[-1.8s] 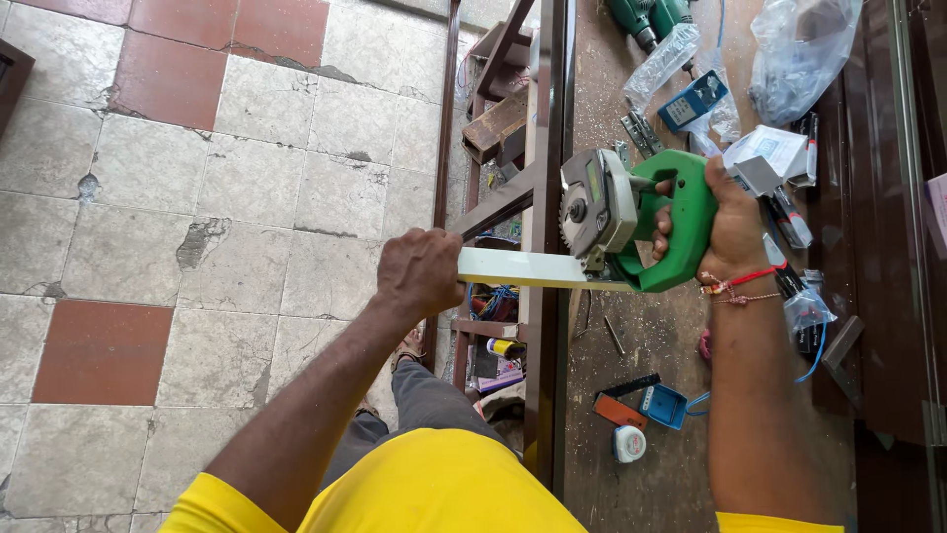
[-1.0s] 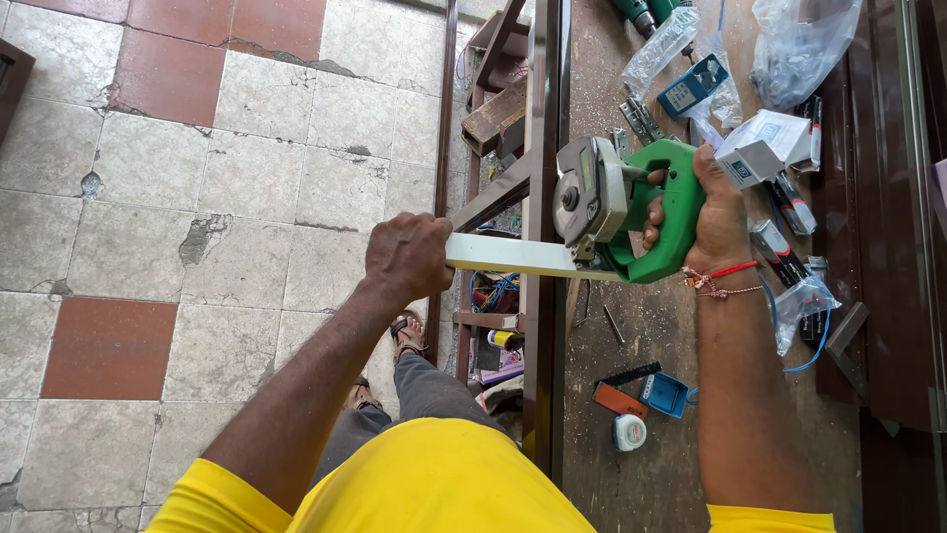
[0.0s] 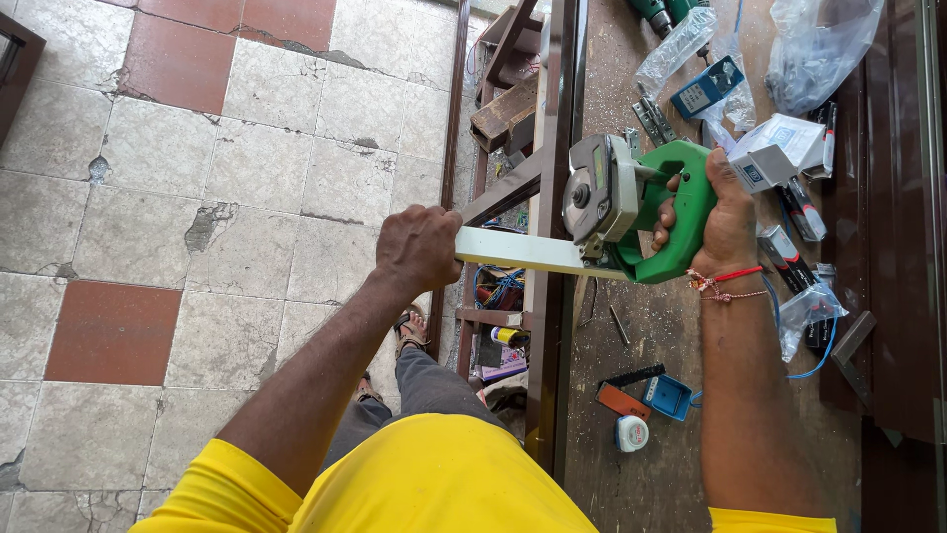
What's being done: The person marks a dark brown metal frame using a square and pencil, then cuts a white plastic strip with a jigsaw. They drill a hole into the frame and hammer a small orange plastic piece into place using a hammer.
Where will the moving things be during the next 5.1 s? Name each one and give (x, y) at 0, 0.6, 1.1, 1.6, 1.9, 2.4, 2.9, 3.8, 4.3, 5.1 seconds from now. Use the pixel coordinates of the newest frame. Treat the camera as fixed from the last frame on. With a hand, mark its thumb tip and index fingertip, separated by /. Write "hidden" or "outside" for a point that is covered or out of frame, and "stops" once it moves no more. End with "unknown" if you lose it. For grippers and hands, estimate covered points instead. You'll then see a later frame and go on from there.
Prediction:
green power saw with white guide strip: (630, 207) (632, 203) (633, 197) (631, 195) (631, 196) (629, 196) (626, 203) (624, 224) stops
right hand: (726, 149)/(677, 182) (726, 145)/(678, 178) (730, 141)/(678, 172) (727, 142)/(674, 171) (731, 140)/(681, 162) (727, 142)/(675, 173) (723, 153)/(673, 185) (723, 179)/(673, 207) (722, 186)/(666, 207) (730, 177)/(672, 205)

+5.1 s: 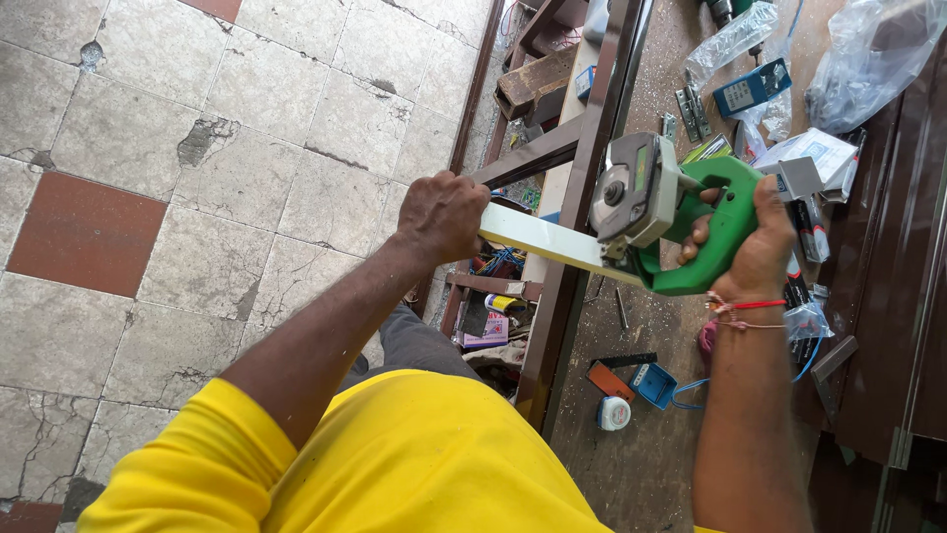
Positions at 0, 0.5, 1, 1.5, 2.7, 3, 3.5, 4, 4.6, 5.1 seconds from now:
green power saw with white guide strip: (664, 213) (710, 251) (686, 205) (683, 195) (680, 191) (680, 190) (678, 190) (675, 195) (672, 205) (672, 210)
left hand: (477, 232)/(470, 206) (482, 273)/(476, 256) (475, 212)/(473, 190) (482, 204)/(478, 181) (487, 202)/(476, 182) (487, 200)/(477, 179) (487, 196)/(479, 177) (485, 202)/(475, 186) (485, 212)/(472, 196) (484, 217)/(472, 204)
right hand: (781, 180)/(710, 200) (860, 220)/(764, 234) (808, 160)/(734, 178) (802, 151)/(731, 172) (798, 151)/(728, 171) (796, 150)/(728, 172) (790, 156)/(723, 175) (789, 166)/(723, 182) (788, 178)/(729, 184) (785, 186)/(729, 185)

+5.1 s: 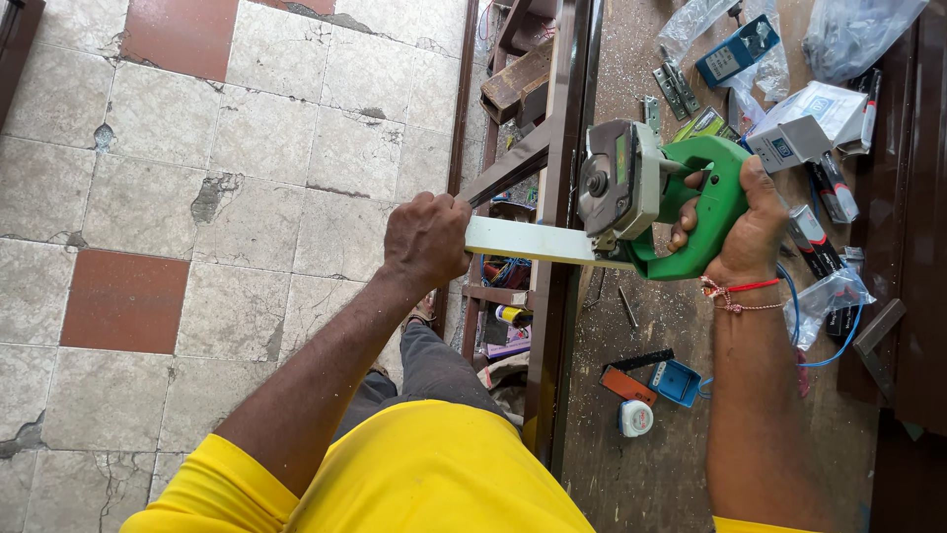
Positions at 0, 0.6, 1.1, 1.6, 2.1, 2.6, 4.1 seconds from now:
green power saw with white guide strip: (651, 201) (650, 210) (650, 214) (648, 220) (652, 218) (699, 244) (720, 300)
left hand: (466, 235)/(452, 225) (463, 246)/(450, 233) (467, 249)/(451, 237) (466, 259)/(450, 241) (468, 254)/(449, 240) (471, 249)/(468, 223) (523, 15)/outside
right hand: (765, 159)/(708, 165) (766, 171)/(708, 176) (763, 178)/(705, 182) (761, 189)/(701, 194) (765, 179)/(702, 191) (756, 252)/(752, 223) (741, 358)/(770, 346)

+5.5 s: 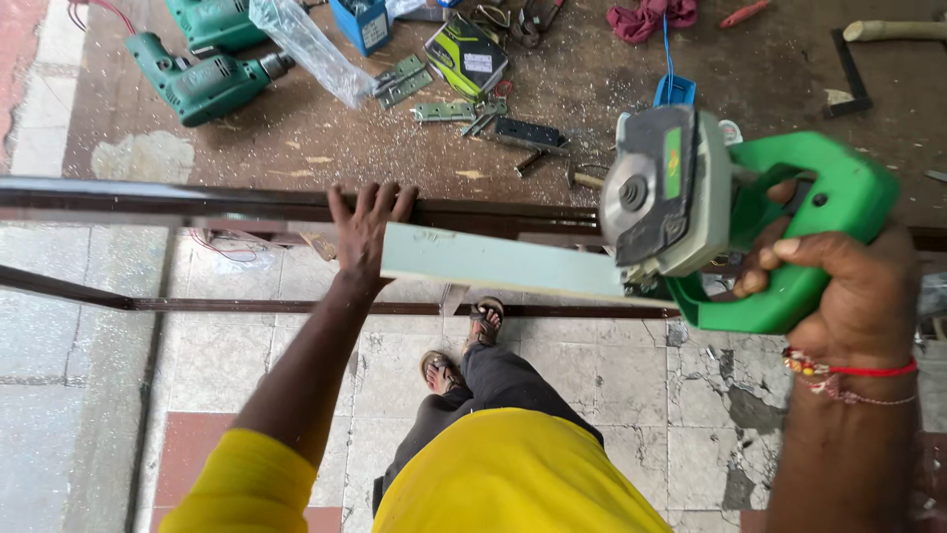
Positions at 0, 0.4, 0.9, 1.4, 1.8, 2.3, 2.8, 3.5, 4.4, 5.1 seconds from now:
green power saw with white guide strip: (718, 222) (647, 219) (606, 222) (608, 221) (608, 218) (606, 217) (607, 217) (606, 215) (607, 213) (681, 230)
left hand: (423, 243)/(406, 188) (392, 282)/(398, 218) (419, 292)/(425, 237) (429, 291)/(429, 244) (431, 289)/(429, 241) (430, 290)/(427, 238) (431, 288)/(428, 238) (433, 284)/(423, 224) (433, 282)/(418, 213) (504, 294)/(494, 232)
right hand: (794, 244)/(782, 208) (706, 231)/(695, 196) (664, 232)/(652, 200) (665, 228)/(654, 200) (665, 222)/(656, 198) (663, 218)/(647, 190) (664, 216)/(654, 194) (663, 215)/(648, 189) (665, 213)/(651, 190) (752, 238)/(732, 214)

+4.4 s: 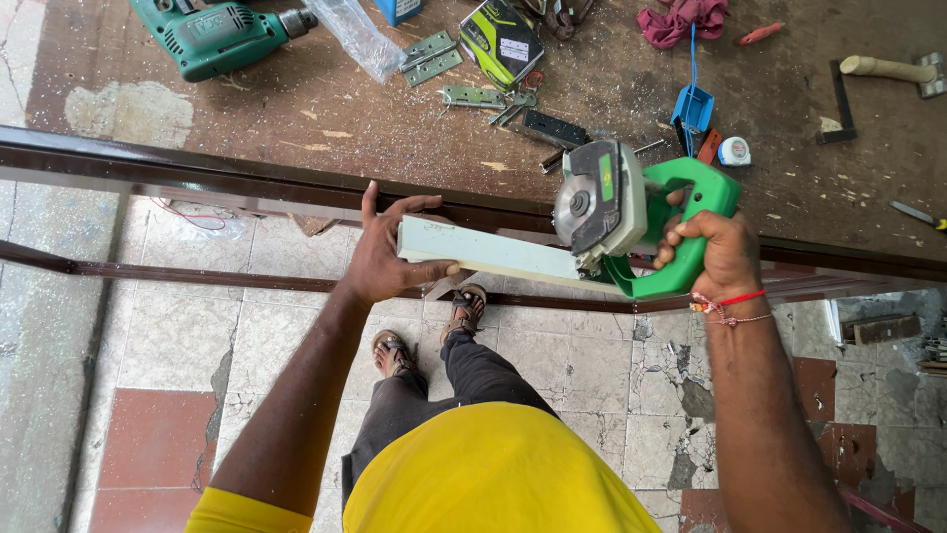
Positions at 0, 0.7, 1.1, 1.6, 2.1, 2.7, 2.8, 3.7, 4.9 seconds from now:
green power saw with white guide strip: (636, 221) (701, 242) (709, 237) (706, 238) (705, 236) (705, 236) (705, 236) (747, 212) (810, 106)
left hand: (456, 275)/(440, 201) (525, 292)/(516, 227) (537, 293)/(528, 246) (533, 295)/(522, 250) (533, 292)/(519, 243) (532, 295)/(519, 249) (532, 294)/(519, 250) (526, 288)/(525, 223) (433, 294)/(433, 269)
right hand: (688, 225)/(673, 200) (757, 254)/(739, 229) (766, 249)/(748, 224) (761, 250)/(743, 225) (760, 246)/(739, 221) (759, 246)/(741, 222) (759, 245)/(740, 221) (808, 230)/(788, 203) (862, 128)/(831, 114)

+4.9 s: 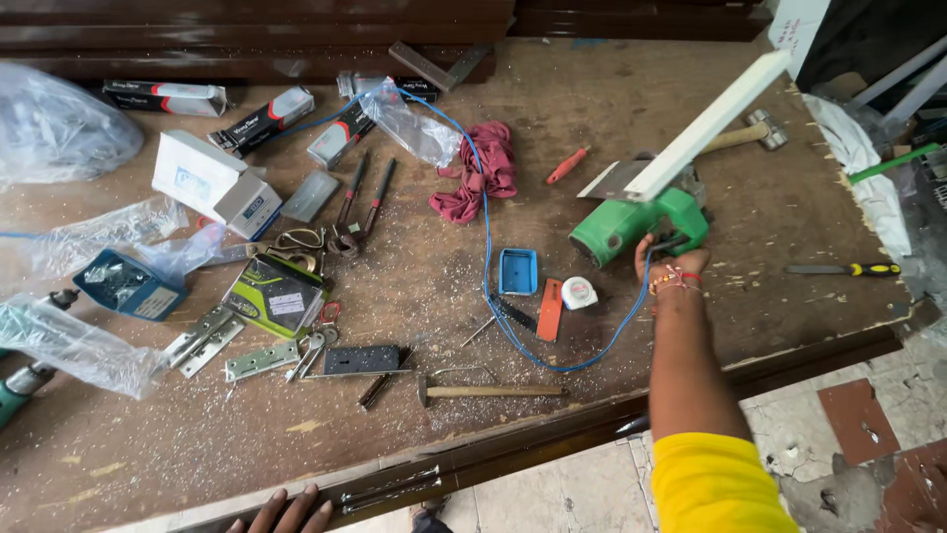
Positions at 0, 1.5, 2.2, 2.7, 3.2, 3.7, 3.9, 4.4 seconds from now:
green power saw with white guide strip: (645, 216) (628, 194) (628, 128) (589, 173) (589, 173) (589, 173) hidden hidden
thin metal drill bit: (478, 332) (478, 332) (478, 332) (478, 332) (428, 357) (407, 370) (343, 388) hidden
left hand: outside/(325, 507) (355, 498)/(327, 449) outside outside outside outside outside outside
right hand: (707, 221)/(670, 216) (634, 210)/(641, 194) (650, 111)/(663, 93) (485, 405)/(487, 371) (481, 363)/(475, 346) (436, 349)/(428, 337) (377, 363)/(376, 354) (114, 374)/(140, 365)

